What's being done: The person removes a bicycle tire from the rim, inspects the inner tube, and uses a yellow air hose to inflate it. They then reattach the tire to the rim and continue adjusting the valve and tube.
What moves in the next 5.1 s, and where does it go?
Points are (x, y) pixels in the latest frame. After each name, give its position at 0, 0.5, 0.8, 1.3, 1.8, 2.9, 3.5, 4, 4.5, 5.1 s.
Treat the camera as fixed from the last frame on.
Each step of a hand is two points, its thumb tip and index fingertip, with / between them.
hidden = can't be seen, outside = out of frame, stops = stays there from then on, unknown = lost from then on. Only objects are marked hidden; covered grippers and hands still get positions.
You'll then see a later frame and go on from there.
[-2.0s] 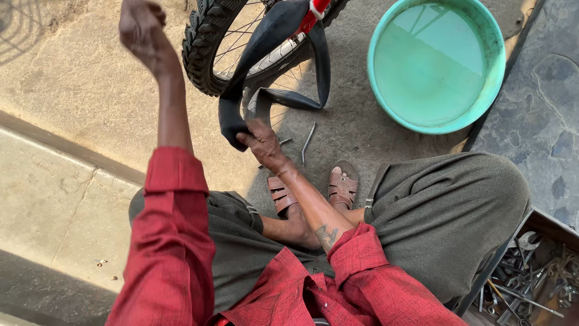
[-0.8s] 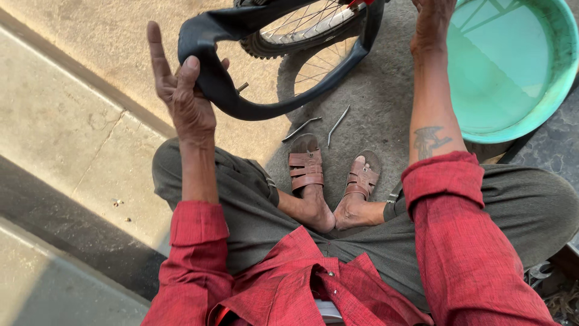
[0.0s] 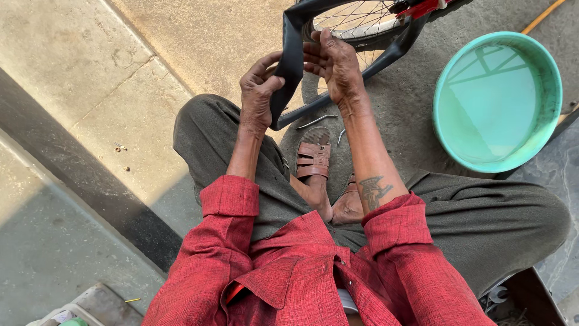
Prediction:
black rubber inner tube: (291, 59) (298, 59) (292, 45) (281, 19) stops
bent metal tire lever: (316, 120) (316, 120) (316, 120) (316, 120) (316, 120) (302, 136) (327, 129) (347, 123) (351, 125) hidden
bent metal tire lever: (341, 136) (341, 136) (341, 136) (341, 136) (341, 136) (341, 136) (341, 136) (365, 130) (371, 127) (410, 189)
small metal valve piece: (120, 148) (120, 148) (120, 148) hidden hidden hidden (118, 183) (125, 185) (123, 176) hidden
left hand: (283, 81)/(282, 54) (309, 71)/(299, 68) unknown
right hand: (326, 31)/(311, 37) outside (347, 57)/(342, 52) (346, 79)/(343, 79) (352, 101)/(347, 101) (323, 143)/(316, 131) (335, 140)/(334, 128) (355, 141)/(364, 134) (357, 144)/(368, 134) (325, 96)/(319, 100)

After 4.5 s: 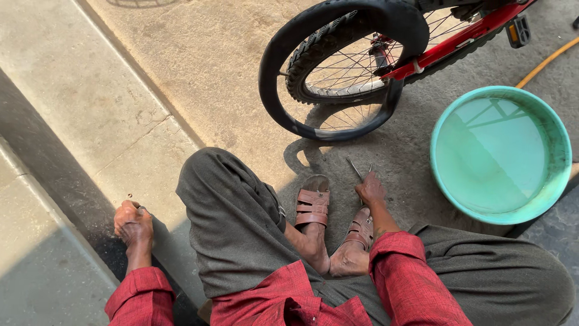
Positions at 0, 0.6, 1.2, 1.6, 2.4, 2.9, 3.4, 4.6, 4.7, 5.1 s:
black rubber inner tube: (269, 77) (269, 77) (269, 77) (269, 77) (296, 100) (343, 110) (343, 110) (352, 98) (352, 94) (357, 94)
bent metal tire lever: (355, 169) hidden hidden hidden (350, 183) stops
bent metal tire lever: (370, 169) (360, 194) stops
small metal valve piece: (140, 208) hidden hidden hidden hidden (382, 120) (387, 113) (386, 102) (384, 101) (380, 100)
left hand: (139, 209)/(138, 209) (253, 128)/(253, 124) (346, 151)/(356, 126) (362, 154)/(370, 127) (312, 122)/(309, 120) (361, 122)/(366, 126) (366, 119)/(370, 124) (375, 112)/(376, 102) (376, 110)/(377, 99) (376, 111)/(380, 98)
right hand: (359, 187)/(370, 178) (317, 137)/(314, 141) (353, 141)/(344, 143) (369, 119)/(363, 123) (378, 116)/(372, 108) (389, 113)/(385, 106) (397, 111)/(393, 98) (391, 101)/(394, 93) (391, 98)/(390, 90) (388, 96)/(383, 95)

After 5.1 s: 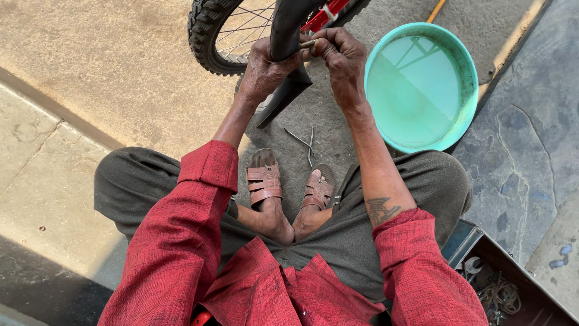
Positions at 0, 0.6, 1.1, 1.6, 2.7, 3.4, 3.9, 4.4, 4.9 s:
black rubber inner tube: (285, 41) (280, 35) (279, 32) (281, 30) (293, 33) (301, 27) (305, 29) (305, 32) (285, 33)
small metal valve piece: (310, 43) (309, 34) (312, 33) (316, 33) (320, 40) (324, 40) (321, 44) (312, 42) (303, 41)
left hand: (309, 58)/(310, 43) (305, 48)/(300, 41) (304, 43)/(302, 33) (307, 45)/(304, 35) (316, 50)/(315, 41) (321, 51)/(322, 42) (322, 55)/(322, 43) (319, 59)/(318, 51) (305, 50)/(299, 35)
right hand: (318, 39)/(313, 39) (340, 29)/(328, 26) (339, 31)/(332, 20) (331, 32)/(333, 18) (327, 31)/(334, 13) (335, 22)/(324, 30) (329, 35)/(331, 15) (322, 38)/(322, 29) (334, 84)/(337, 82)

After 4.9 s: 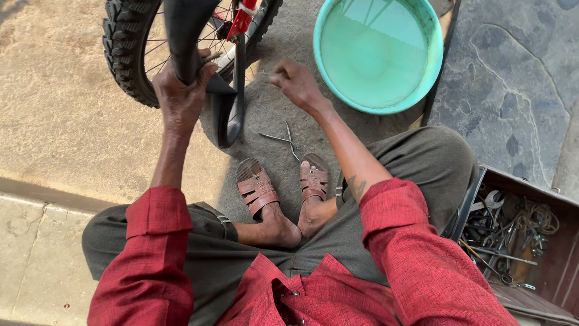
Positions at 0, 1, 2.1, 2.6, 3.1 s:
black rubber inner tube: (188, 59) (161, 26) (184, 47) (141, 22) (140, 27)
left hand: (219, 64)/(207, 52) (193, 61)/(173, 44) (187, 49)/(175, 35) (190, 54)/(179, 46) (181, 50)/(171, 29)
right hand: (275, 78)/(279, 74) (358, 2)/outside (308, 24)/(314, 18) (300, 55)/(296, 45) outside

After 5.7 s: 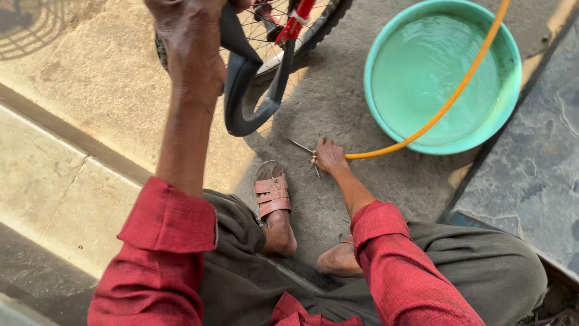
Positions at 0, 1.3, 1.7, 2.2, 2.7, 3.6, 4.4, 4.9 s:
black rubber inner tube: hidden outside (172, 11) (237, 18) (246, 26) (253, 27) stops
yellow air hose with brass nozzle: (434, 118) (516, 63) (544, 73) (414, 59) (341, 36) (342, 39) (340, 35) (338, 34)
right hand: (314, 160)/(323, 144) outside outside (321, 21)/(318, 19) outside/(297, 24) (321, 7)/(293, 31) (322, 6)/(290, 30) (319, 9)/(291, 31)

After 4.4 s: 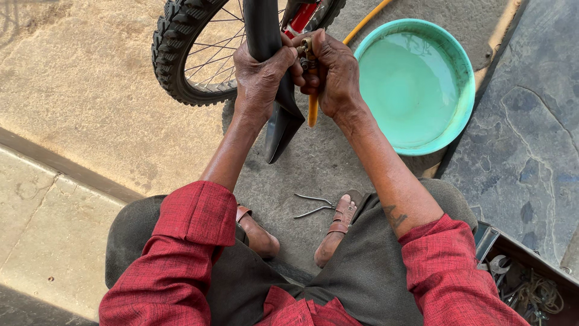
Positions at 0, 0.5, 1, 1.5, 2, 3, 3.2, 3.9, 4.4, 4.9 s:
black rubber inner tube: (264, 43) (264, 44) (262, 33) (271, 32) (258, 37) (237, 42) (236, 42) (245, 46) (362, 107) (323, 76)
yellow air hose with brass nozzle: (339, 54) (337, 53) (346, 66) (347, 70) (342, 71) (340, 80) (339, 80) (330, 74) (297, 104) (297, 104)
left hand: (293, 50)/(292, 44) (293, 50)/(291, 46) (291, 39)/(281, 48) (283, 38)/(277, 28) (267, 41)/(266, 32) (250, 42)/(251, 47) (249, 43)/(249, 45) (261, 53)/(252, 44) (325, 154)/(322, 124) (310, 102)/(298, 90)
right hand: (327, 29)/(294, 47) (323, 31)/(295, 48) (299, 31)/(294, 58) (295, 36)/(290, 62) (283, 45)/(281, 67) (268, 46)/(270, 66) (265, 48)/(267, 65) (280, 52)/(279, 71) (320, 96)/(324, 101) (312, 103)/(303, 111)

